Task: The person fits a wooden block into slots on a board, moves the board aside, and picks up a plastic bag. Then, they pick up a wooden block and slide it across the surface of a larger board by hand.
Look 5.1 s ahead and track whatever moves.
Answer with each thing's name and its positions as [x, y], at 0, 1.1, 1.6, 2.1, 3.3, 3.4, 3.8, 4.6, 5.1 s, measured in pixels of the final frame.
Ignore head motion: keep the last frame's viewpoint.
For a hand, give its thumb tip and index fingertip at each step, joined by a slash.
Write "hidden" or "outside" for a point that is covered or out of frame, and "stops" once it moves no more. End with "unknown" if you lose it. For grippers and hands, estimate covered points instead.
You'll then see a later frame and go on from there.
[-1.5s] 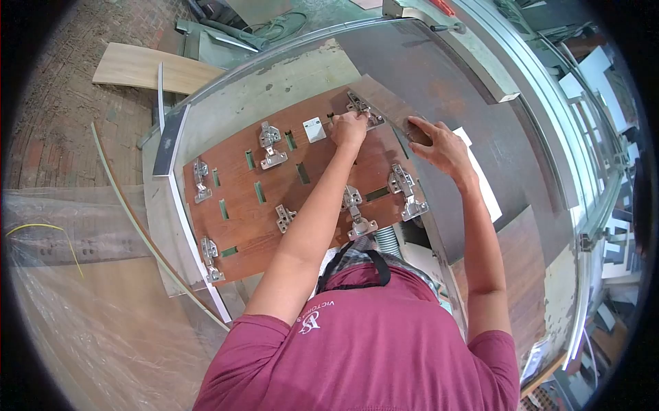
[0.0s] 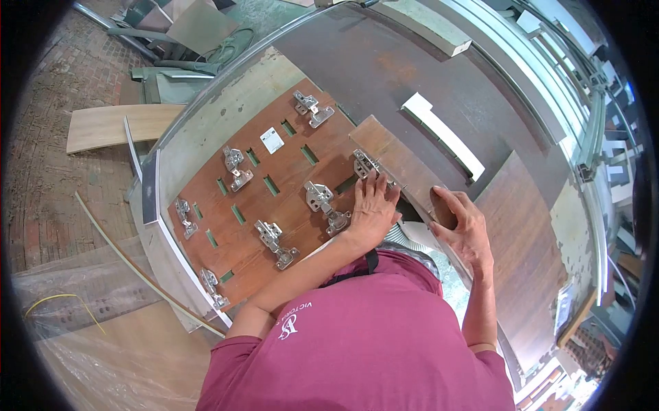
long brown wooden block: [414, 177] [413, 185] [420, 189] [401, 210] [350, 218] [351, 218] [348, 224] [279, 250] [269, 253]
left hand: [398, 215]/[394, 186] [401, 221]/[396, 193] [402, 228]/[399, 197] [351, 274]/[348, 241] [336, 243]/[327, 215] [335, 241]/[326, 214] [326, 258]/[315, 226] [284, 264]/[269, 246] [253, 277]/[243, 261]
right hand: [435, 227]/[439, 188] [434, 227]/[437, 191] [437, 240]/[446, 205] [411, 272]/[421, 239] [375, 264]/[377, 228] [376, 263]/[379, 227] [376, 277]/[379, 240] [322, 296]/[311, 265] [311, 295]/[297, 265]

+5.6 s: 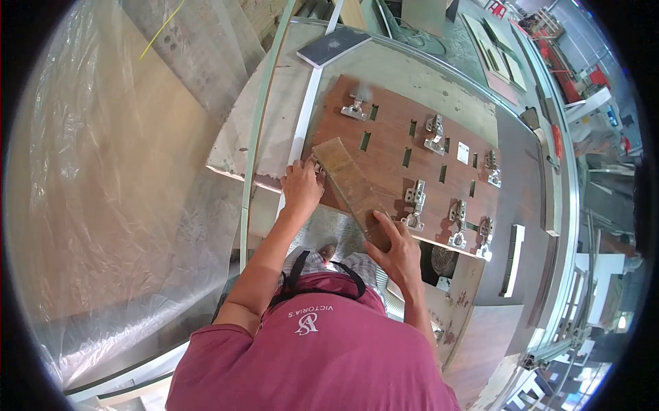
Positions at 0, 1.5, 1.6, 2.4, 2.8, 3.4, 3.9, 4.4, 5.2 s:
long brown wooden block: [356, 191] [475, 153] [492, 161] [538, 211] [509, 249] [504, 256] [487, 247] [479, 249] [444, 230]
left hand: [321, 177]/[310, 160] [446, 138]/[441, 119] [466, 148]/[463, 131] [506, 209]/[504, 194] [482, 269]/[495, 252] [480, 274]/[492, 257] [469, 259]/[478, 239] [462, 265]/[468, 243] [427, 240]/[430, 216]
right hand: [369, 245]/[380, 212] [469, 185]/[481, 169] [486, 194]/[498, 180] [528, 244]/[539, 232] [495, 280]/[513, 265] [493, 293]/[509, 274] [476, 291]/[493, 271] [463, 293]/[483, 272] [431, 280]/[453, 256]

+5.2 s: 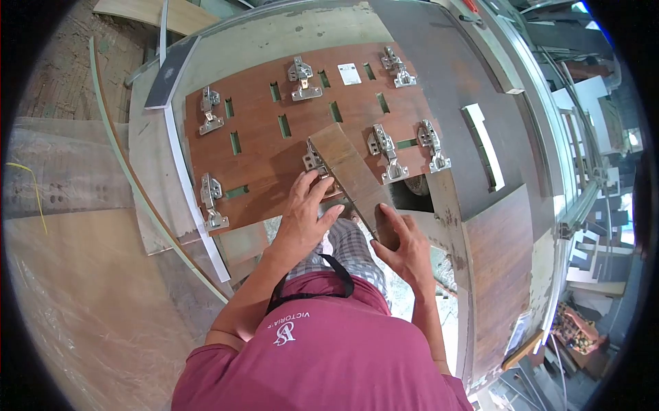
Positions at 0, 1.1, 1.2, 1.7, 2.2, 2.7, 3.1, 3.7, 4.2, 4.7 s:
long brown wooden block: [356, 183] [235, 206] [234, 200] [229, 99] [226, 107] [313, 75] [330, 85] [386, 140] [446, 211] [470, 158]
left hand: [339, 210]/[328, 180] [214, 210]/[194, 200] [205, 202]/[185, 193] [214, 107]/[200, 107] [210, 110]/[204, 107] [274, 86]/[252, 81] [310, 91]/[296, 89] [309, 88]/[293, 86] [313, 87]/[291, 82] [382, 77]/[366, 68]
right hand: [375, 245]/[385, 206] [278, 248]/[265, 209] [280, 242]/[266, 203] [255, 130]/[253, 95] [249, 138]/[249, 104] [335, 120]/[343, 85] [347, 122]/[354, 91] [386, 203]/[405, 169] [429, 259]/[454, 237] [462, 207]/[482, 181]

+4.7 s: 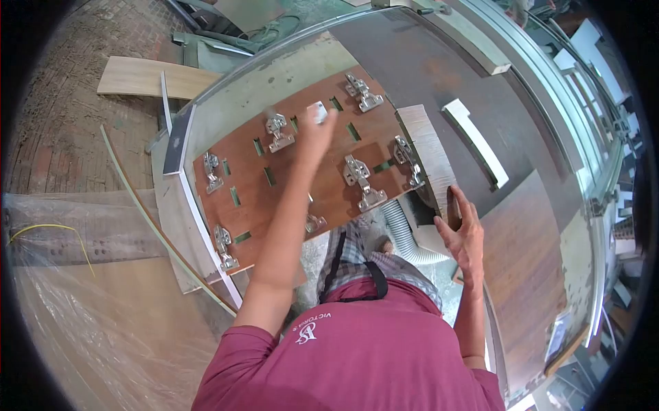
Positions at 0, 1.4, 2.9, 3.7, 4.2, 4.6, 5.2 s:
long brown wooden block: [437, 166] [471, 160] [439, 167] [398, 173] [328, 203] [318, 204] [225, 244]
left hand: [334, 111]/[321, 107] [408, 139]/[394, 119] [419, 208]/[413, 175] [379, 208]/[365, 184] [309, 219]/[288, 206] [282, 230]/[261, 219] [226, 251]/[210, 245]
right hand: [438, 221]/[456, 187] [444, 204]/[476, 166] [450, 205]/[455, 169] [417, 211]/[416, 173] [363, 239]/[352, 200] [347, 240]/[336, 203] [251, 270]/[237, 239]

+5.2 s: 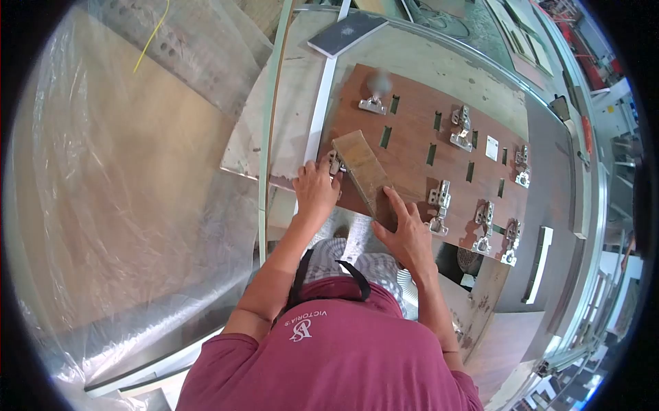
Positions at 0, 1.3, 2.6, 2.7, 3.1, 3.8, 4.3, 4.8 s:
long brown wooden block: [370, 180] [420, 110] [503, 142] [501, 144] [537, 171] [555, 194] [558, 216] [535, 275]
left hand: [338, 176]/[324, 155] [382, 96]/[374, 89] [470, 133]/[460, 123] [469, 132]/[459, 124] [482, 136]/[466, 117] [522, 176]/[516, 175] [520, 177]/[514, 179] [507, 281]/[521, 262]
right hand: [376, 226]/[390, 188] [415, 137]/[429, 112] [499, 170]/[509, 150] [497, 171]/[507, 150] [529, 200]/[540, 181] [550, 206]/[558, 191] [553, 235]/[561, 220] [523, 299]/[539, 284]

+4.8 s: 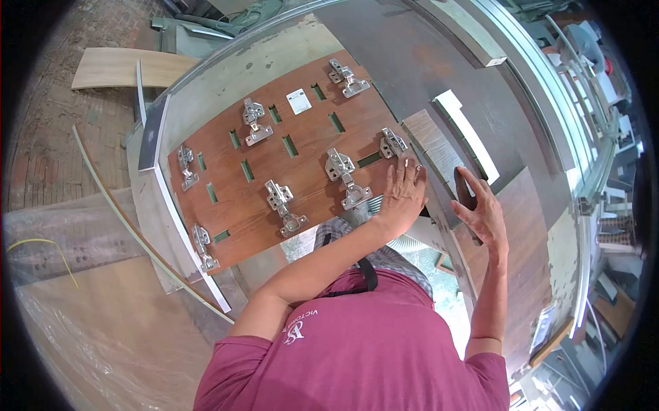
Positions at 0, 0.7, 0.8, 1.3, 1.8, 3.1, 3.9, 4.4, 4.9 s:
long brown wooden block: [446, 166] [431, 166] [430, 165] [370, 183] [369, 187] [201, 257] [177, 227] [178, 199] [194, 180]
left hand: [426, 196]/[422, 166] [423, 209]/[419, 182] [411, 218]/[407, 190] [372, 215]/[358, 193] [361, 223]/[346, 203] [201, 268]/[191, 262] [178, 231]/[182, 223] [175, 201]/[169, 194] [193, 184]/[185, 175]
right hand: [452, 205]/[463, 169] [444, 200]/[447, 164] [441, 202]/[445, 165] [390, 229]/[393, 188] [390, 229]/[391, 191] [229, 290]/[216, 256] [194, 265]/[185, 226] [185, 223]/[197, 201] [198, 211]/[215, 188]

